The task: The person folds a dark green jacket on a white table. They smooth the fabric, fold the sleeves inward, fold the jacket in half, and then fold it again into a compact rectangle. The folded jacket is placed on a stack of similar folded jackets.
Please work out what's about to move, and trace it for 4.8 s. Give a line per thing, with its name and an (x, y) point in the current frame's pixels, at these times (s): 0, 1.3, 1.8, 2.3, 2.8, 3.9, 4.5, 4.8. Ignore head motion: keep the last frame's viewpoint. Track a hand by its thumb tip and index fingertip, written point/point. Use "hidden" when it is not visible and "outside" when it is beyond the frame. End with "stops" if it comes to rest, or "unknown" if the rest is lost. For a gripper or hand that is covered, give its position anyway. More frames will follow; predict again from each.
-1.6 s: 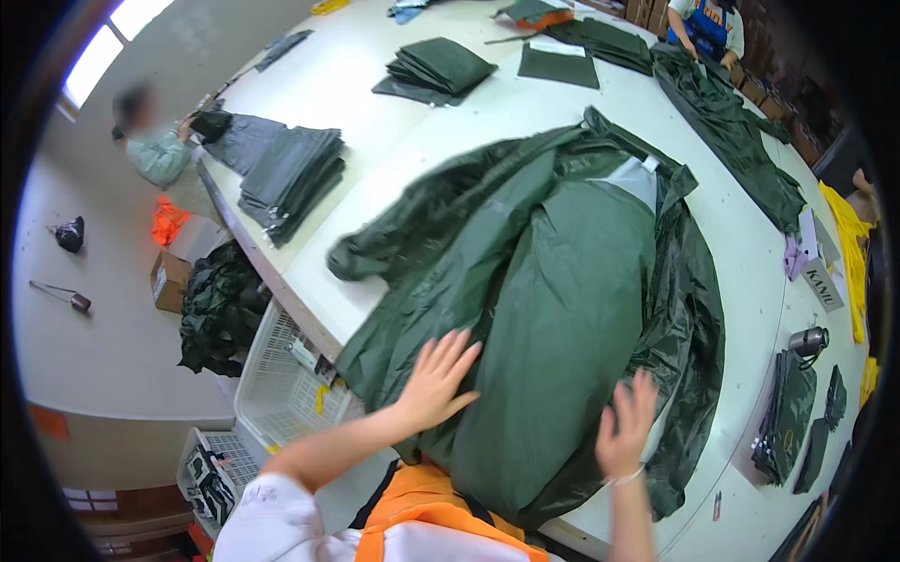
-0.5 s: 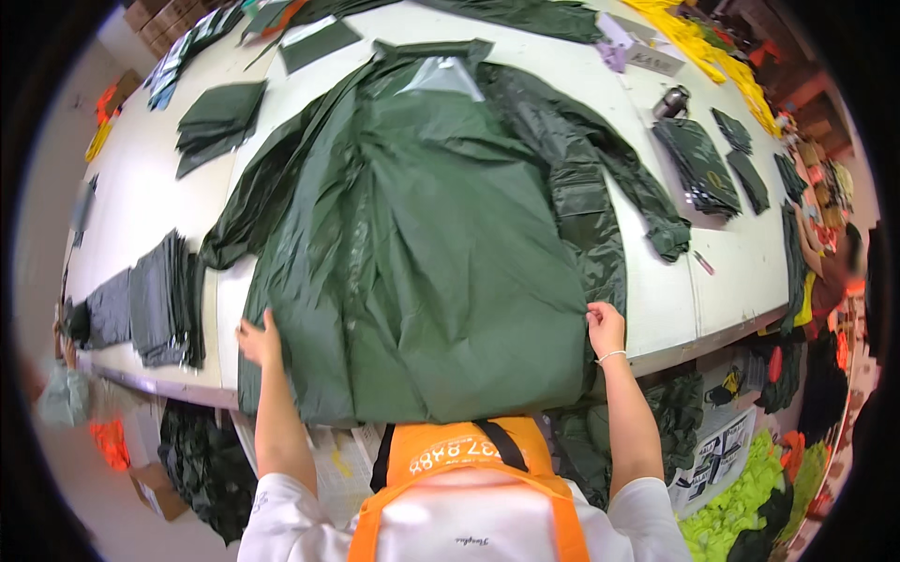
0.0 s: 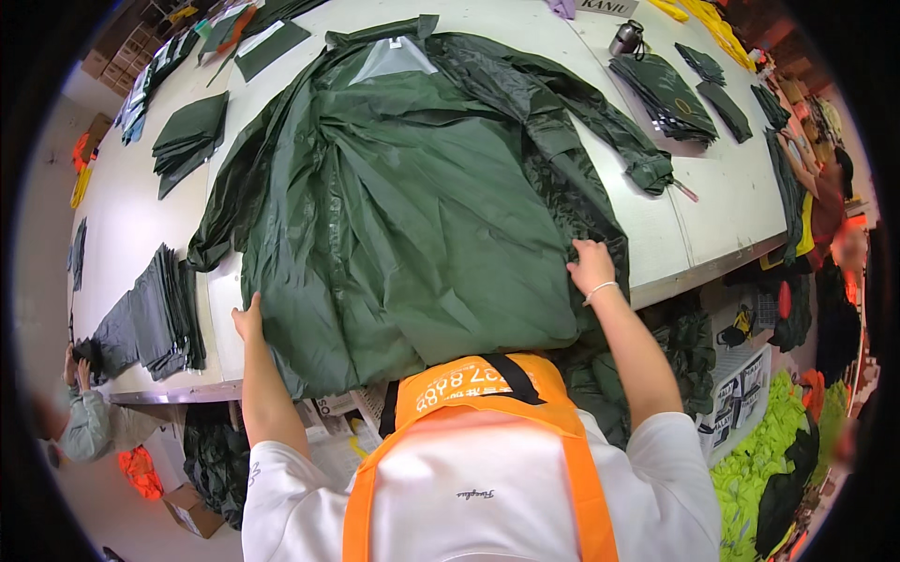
dark green rain jacket: (415, 211) (430, 219) (425, 216) (431, 205) (431, 204) (441, 214) (422, 216) (432, 223)
left hand: (257, 295)/(235, 304) (482, 346)/(469, 314) (424, 286)/(427, 254) (420, 278)/(423, 263) (420, 252)/(421, 263) (455, 285)/(455, 278) (421, 291)/(447, 290) (438, 299)/(439, 298)
right hand: (582, 261)/(584, 241) (454, 259)/(456, 267) (456, 263)/(455, 260) (431, 271)/(434, 262) (433, 253)/(434, 252) (487, 281)/(481, 273) (430, 277)/(438, 279) (501, 298)/(509, 271)

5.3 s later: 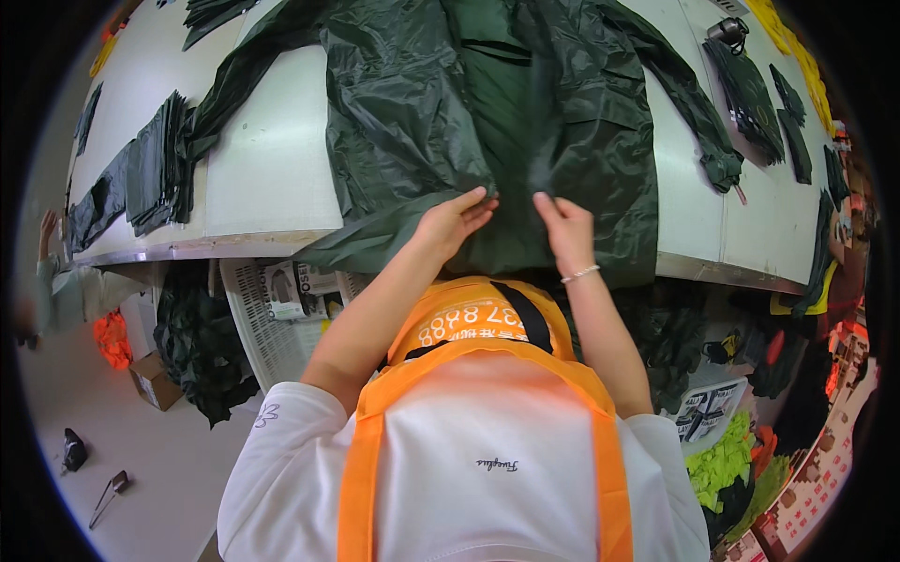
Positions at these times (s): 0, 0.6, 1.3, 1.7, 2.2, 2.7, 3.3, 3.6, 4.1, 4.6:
dark green rain jacket: (499, 105) (500, 118) (492, 105) (487, 123) (487, 127) (477, 114) (462, 111) (468, 83) stops
left hand: (480, 191)/(487, 193) (506, 197)/(506, 199) (501, 196)/(504, 199) (475, 216)/(479, 219) (483, 221)/(476, 235) (471, 277)/(460, 291) (482, 292)/(466, 297) (480, 123)/(449, 89) (479, 105)/(451, 80) outside
right hand: (547, 195)/(548, 215) (516, 229)/(530, 225) (517, 242)/(514, 246) (501, 220)/(499, 221) (499, 220)/(497, 221) (500, 183)/(498, 176) (477, 104)/(478, 101) (494, 97)/(486, 93) (502, 51)/(508, 39) outside

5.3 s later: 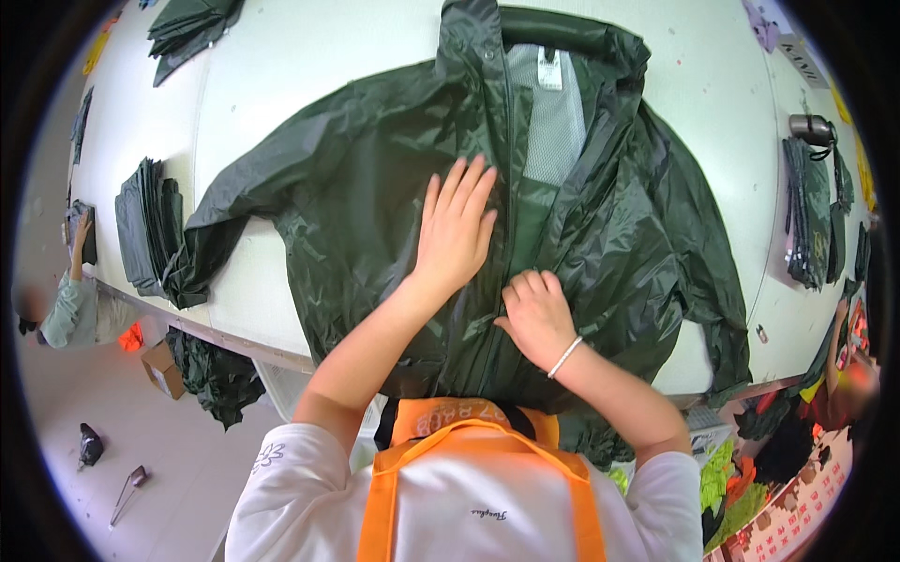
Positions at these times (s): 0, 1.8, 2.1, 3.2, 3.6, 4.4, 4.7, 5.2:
dark green rain jacket: (499, 232) (516, 207) (508, 209) (545, 206) (570, 192) stops
small thread snips: (762, 334) (762, 334) (762, 334) (766, 320) (781, 239) (717, 55) (722, 54) (731, 68)
left hand: (488, 212)/(492, 171) (507, 60)/(506, 76) (513, 61)/(511, 75) (633, 39)/(601, 28) outside (661, 6)/outside (662, 8)/outside outside
right hand: (503, 318)/(511, 300) (529, 77)/(533, 72) (523, 75)/(523, 72) (765, 332)/(766, 331) (773, 242)/(779, 237) (698, 61)/(705, 54) (698, 59)/(704, 53) (721, 82)/(726, 78)

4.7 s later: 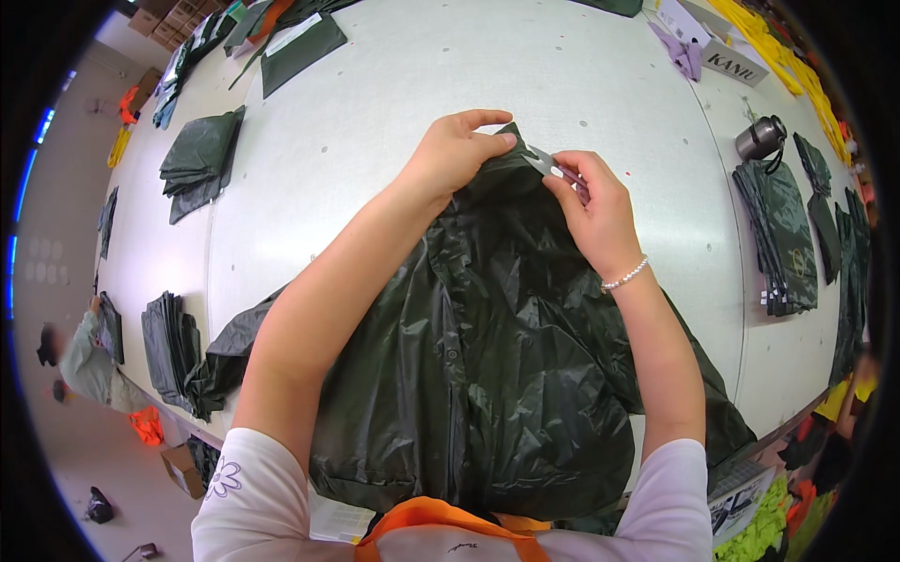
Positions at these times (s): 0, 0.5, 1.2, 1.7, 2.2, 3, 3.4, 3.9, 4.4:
dark green rain jacket: (464, 344) (462, 344) (445, 376) (434, 379) (436, 400) (448, 346) (444, 325) (439, 333) (447, 356)
small thread snips: (555, 169) (605, 157) (708, 284) (708, 284) (708, 284) hidden hidden hidden hidden
left hand: (510, 142)/(510, 125) (456, 128)/(443, 104) (447, 340)/(427, 349) (437, 329)/(439, 345) (380, 448)/(362, 421) (406, 340)/(378, 330) (437, 322)/(430, 336) (423, 315)/(425, 329) (451, 424)/(431, 431)
right hand: (549, 179)/(558, 167) (610, 173)/(617, 165) (463, 355)/(471, 348) (446, 349)/(458, 343) (529, 435)/(552, 405) (500, 333)/(511, 317) (451, 334)/(458, 327) (435, 332)/(445, 331) (461, 436)/(469, 430)

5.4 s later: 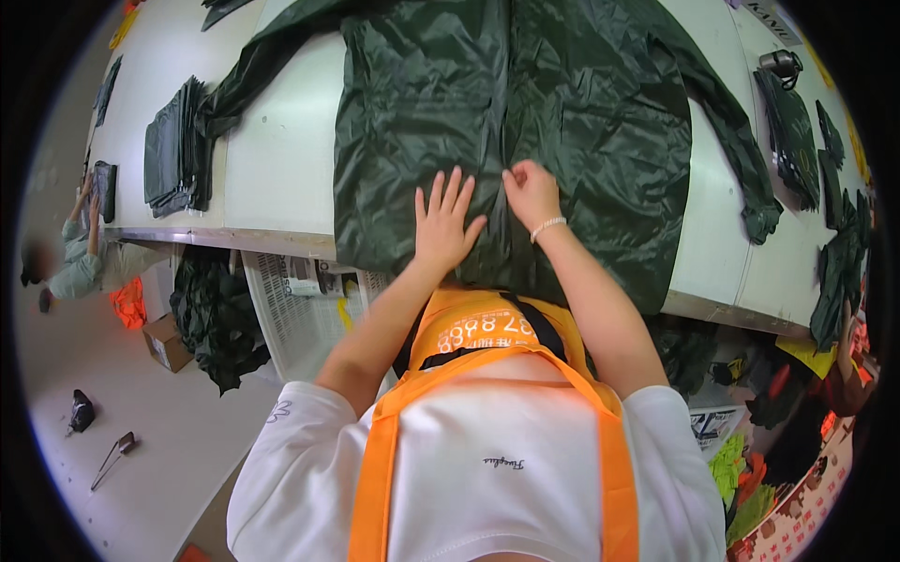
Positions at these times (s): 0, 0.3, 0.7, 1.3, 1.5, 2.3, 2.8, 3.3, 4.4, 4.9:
dark green rain jacket: (509, 112) (514, 102) (516, 97) (520, 119) (522, 113) (524, 108) (513, 104) (511, 123) (493, 70) (492, 80)
small thread snips: hidden hidden hidden hidden hidden hidden (735, 112) (736, 94) (494, 67) (500, 70)
left hand: (483, 217)/(472, 178) (499, 224)/(484, 208) (509, 268)/(485, 262) (502, 265)/(494, 275) (498, 266)/(492, 273) (458, 267)/(450, 268) (459, 268)/(452, 258) (481, 276)/(470, 270) (412, 124)/(399, 95) (419, 90)/(419, 84)
right hand: (506, 171)/(515, 175) (519, 224)/(541, 230) (535, 274)/(544, 274) (509, 274)/(515, 272) (498, 281)/(513, 274) (740, 151)/(755, 143) (740, 128)/(740, 126) (718, 100)/(722, 100) (493, 86)/(494, 91) (492, 87)/(494, 91)

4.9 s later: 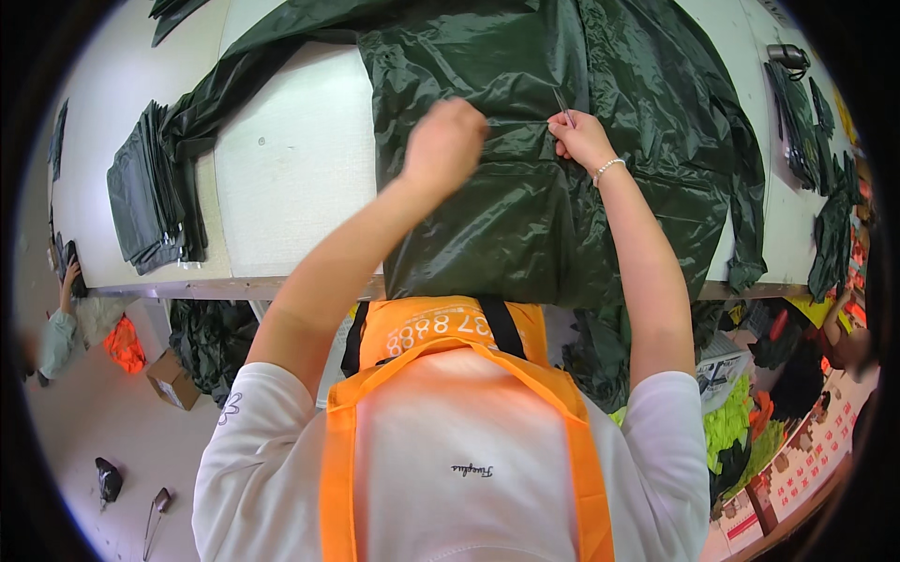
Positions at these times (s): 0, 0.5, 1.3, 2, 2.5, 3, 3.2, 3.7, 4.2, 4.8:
small thread snips: (565, 112) (559, 109) (582, 163) (564, 186) (570, 188) (572, 185) (608, 198) (570, 144) (573, 146) (449, 168)
left hand: (483, 138)/(482, 131) (535, 173)/(536, 170) (539, 176)/(542, 170) (533, 178)/(533, 170) (533, 183)/(533, 172) (531, 169)/(533, 158) (311, 63)/(283, 50) (200, 127)/(181, 124) (328, 175)/(309, 129) (441, 140)/(415, 148)
right hand: (549, 124)/(549, 127) (547, 123)/(545, 123) (566, 166)/(583, 159) (566, 198)/(574, 187) (565, 197)/(570, 184) (569, 192)/(574, 179) (592, 198)/(597, 188) (554, 151)/(558, 129) (559, 144)/(560, 141) (453, 180)/(464, 164)

